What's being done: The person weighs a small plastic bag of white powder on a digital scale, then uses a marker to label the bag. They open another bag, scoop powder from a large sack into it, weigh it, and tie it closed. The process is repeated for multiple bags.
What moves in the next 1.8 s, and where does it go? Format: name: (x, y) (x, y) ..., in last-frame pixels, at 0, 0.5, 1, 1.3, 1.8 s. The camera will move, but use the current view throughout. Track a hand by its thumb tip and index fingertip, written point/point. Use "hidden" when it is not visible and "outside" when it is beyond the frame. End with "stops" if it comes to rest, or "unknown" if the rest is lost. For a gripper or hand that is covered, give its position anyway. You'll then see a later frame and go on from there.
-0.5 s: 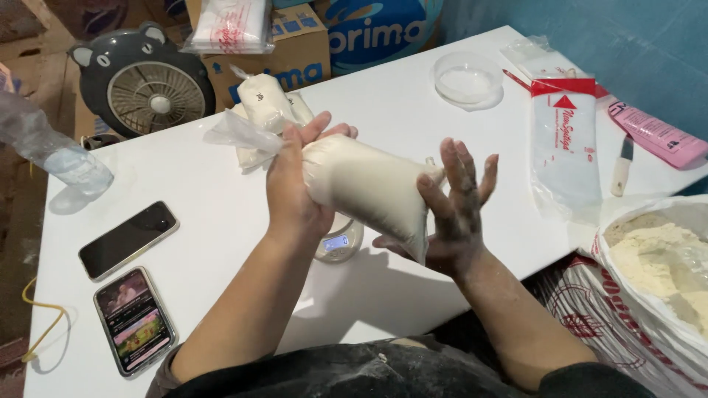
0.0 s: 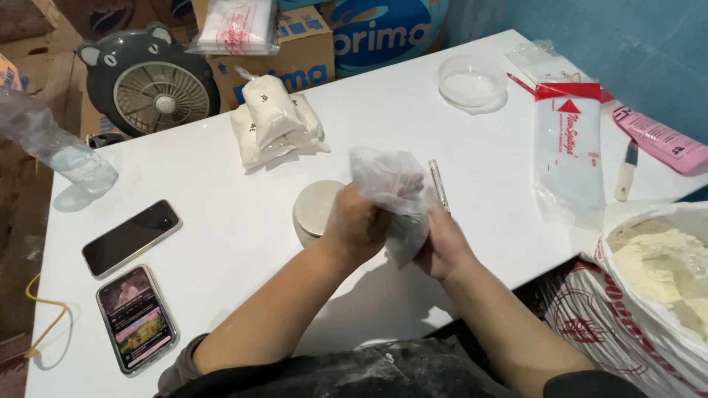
small clear plastic bag of white powder: (400, 221) (409, 226) (399, 229) (401, 228) (402, 237)
left hand: (397, 195)/(406, 189) (425, 216)/(412, 214) (418, 205)/(416, 199) (429, 214)/(404, 220) (427, 210)/(425, 206)
right hand: (434, 184)/(391, 194) (411, 208)/(414, 205) (424, 185)/(422, 181) (417, 176)/(430, 194) (434, 201)/(443, 186)

